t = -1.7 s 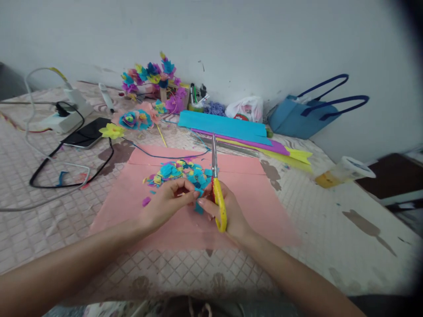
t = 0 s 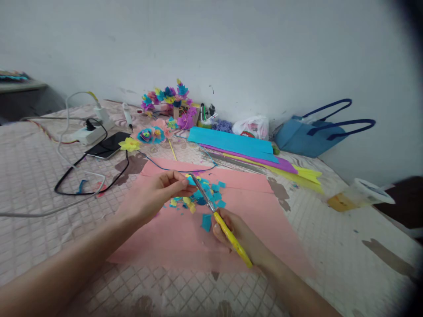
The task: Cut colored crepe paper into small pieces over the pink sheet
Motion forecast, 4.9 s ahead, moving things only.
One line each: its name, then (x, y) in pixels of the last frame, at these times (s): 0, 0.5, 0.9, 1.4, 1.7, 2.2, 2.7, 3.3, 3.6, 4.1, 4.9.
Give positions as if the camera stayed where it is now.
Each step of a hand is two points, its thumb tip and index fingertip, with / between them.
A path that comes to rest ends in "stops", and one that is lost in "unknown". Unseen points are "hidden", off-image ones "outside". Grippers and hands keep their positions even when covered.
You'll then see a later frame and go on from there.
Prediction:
yellow-handled scissors: (217, 217) (217, 217) (217, 217) (216, 216) (216, 216) (217, 218) (216, 217) (226, 200) (224, 202) (221, 207) (225, 201)
small blue crepe paper piece: (192, 181) (191, 181) (191, 181) (191, 181) (190, 181) (191, 183) (191, 183) (207, 222) stops
left hand: (190, 180)/(185, 186) (189, 181)/(185, 186) (189, 181)/(185, 186) (188, 180)/(185, 186) (188, 180)/(185, 185) (188, 181)/(185, 186) (188, 182)/(184, 187) (208, 221)/(202, 224) (210, 226)/(203, 227) (213, 219)/(206, 221) (208, 218)/(207, 217)
right hand: (208, 225)/(220, 230) (208, 229)/(220, 230) (212, 231)/(220, 230) (215, 214)/(217, 227) (210, 224)/(218, 233) (211, 224)/(219, 233) (210, 223)/(219, 233) (209, 220)/(216, 215) (209, 225)/(215, 216) (208, 224)/(216, 217) (211, 216)/(215, 214)

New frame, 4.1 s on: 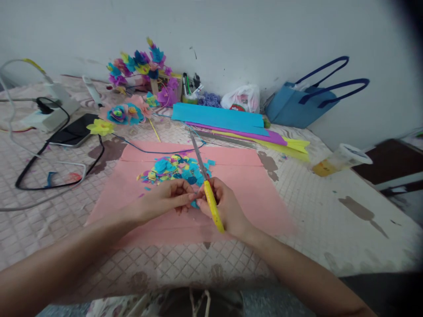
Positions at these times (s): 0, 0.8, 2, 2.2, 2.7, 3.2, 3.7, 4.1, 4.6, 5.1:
yellow-handled scissors: (208, 184) (212, 178) (208, 179) (208, 180) (212, 177) (213, 176) (207, 188) (204, 193) (203, 196) (204, 196)
small blue crepe paper piece: (195, 202) (193, 201) (195, 205) (194, 202) (195, 198) (196, 197) (181, 176) (171, 167) stops
left hand: (199, 197)/(194, 199) (195, 197)/(194, 196) (197, 208)/(190, 208) (195, 201)/(189, 201) (196, 197)/(189, 199) (198, 192)/(192, 198) (183, 171)/(178, 178) (174, 163)/(166, 169) stops
right hand: (195, 202)/(204, 194) (198, 195)/(202, 191) (194, 202)/(203, 195) (195, 203)/(201, 195) (198, 196)/(205, 192) (197, 194)/(205, 189) (195, 199)/(207, 204) (195, 205)/(206, 207) (197, 202)/(203, 207) (197, 208)/(203, 207)

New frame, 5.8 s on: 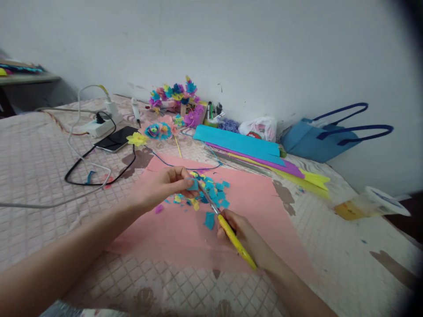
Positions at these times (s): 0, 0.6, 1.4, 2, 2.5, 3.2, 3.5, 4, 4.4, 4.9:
small blue crepe paper piece: (194, 185) (191, 188) (189, 191) (188, 194) (187, 195) (196, 184) stops
left hand: (197, 182)/(190, 185) (196, 186)/(187, 187) (193, 190)/(185, 190) (194, 193)/(184, 193) (193, 194)/(183, 194) (197, 181)/(191, 187) stops
right hand: (216, 229)/(223, 230) (214, 232)/(223, 233) (213, 233)/(226, 236) (216, 230)/(222, 236) (218, 235)/(223, 238) (212, 227)/(220, 232) (211, 228)/(220, 231) (212, 232)/(218, 230) (213, 222)/(222, 229) (217, 208)/(224, 227)

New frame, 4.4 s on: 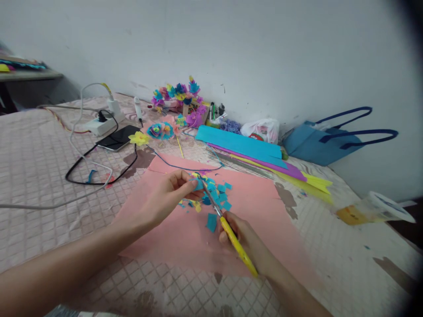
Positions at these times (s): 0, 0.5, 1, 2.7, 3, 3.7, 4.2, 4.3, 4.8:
yellow-handled scissors: (223, 221) (223, 220) (236, 202) (227, 215) (223, 220) (221, 220) (222, 220) (222, 220) (224, 223)
small blue crepe paper piece: (198, 184) (198, 184) (214, 212) (199, 185) (197, 183) (198, 183) (198, 185) stops
left hand: (200, 180)/(193, 186) (202, 180)/(194, 186) (218, 209)/(210, 214) (202, 183)/(194, 188) (198, 181)/(191, 187) (202, 182)/(192, 187) (199, 181)/(192, 187) (199, 182)/(192, 187) (200, 185)/(191, 189)
right hand: (216, 225)/(225, 233) (221, 211)/(227, 230) (216, 218)/(223, 213) (216, 225)/(225, 228) (212, 229)/(223, 232) (212, 230)/(221, 231) (213, 226)/(221, 231) (216, 222)/(220, 231) (215, 227)/(225, 235)

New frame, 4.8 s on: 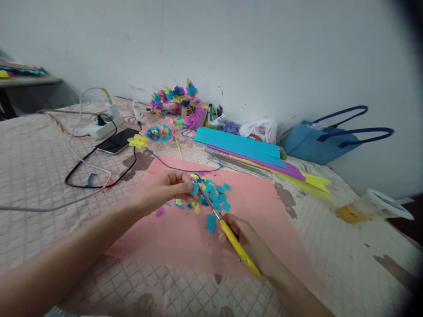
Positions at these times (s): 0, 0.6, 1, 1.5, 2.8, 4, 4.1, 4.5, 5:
yellow-handled scissors: (223, 224) (222, 225) (223, 226) (222, 224) (221, 221) (231, 209) (232, 208) (236, 203) (235, 201)
left hand: (198, 186)/(189, 191) (196, 191)/(188, 193) (196, 193)/(188, 195) (197, 191)/(188, 193) (198, 182)/(194, 189) (180, 181)/(182, 180) (180, 178)/(181, 177) (205, 206)/(208, 212) (211, 226)/(214, 231)
right hand: (214, 228)/(224, 236) (213, 240)/(224, 239) (215, 240)/(232, 241) (216, 231)/(226, 239) (211, 232)/(221, 232) (223, 215)/(225, 222) (225, 214)/(227, 220) (231, 206)/(232, 218) (231, 204)/(228, 215)

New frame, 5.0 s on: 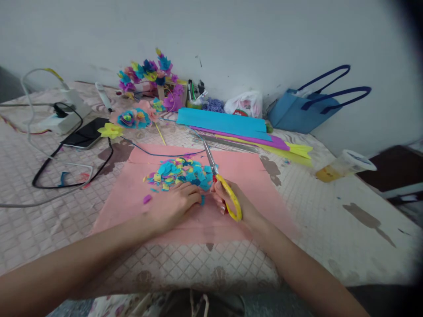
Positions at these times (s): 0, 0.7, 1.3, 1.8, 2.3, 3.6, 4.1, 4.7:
yellow-handled scissors: (219, 178) (224, 177) (224, 177) (218, 179) hidden (209, 198) stops
small blue crepe paper square: (202, 200) (204, 197) (203, 195) (202, 195) (181, 170) (178, 168) stops
left hand: (199, 204)/(203, 209) (198, 193)/(204, 188) (202, 194)/(196, 200) (204, 194)/(198, 199) (184, 170)/(178, 175) (182, 169)/(176, 175) (178, 167)/(174, 172) (178, 167)/(174, 174)
right hand: (213, 180)/(214, 192) (208, 193)/(214, 192) (210, 187)/(213, 190) (204, 192)/(211, 191) unknown

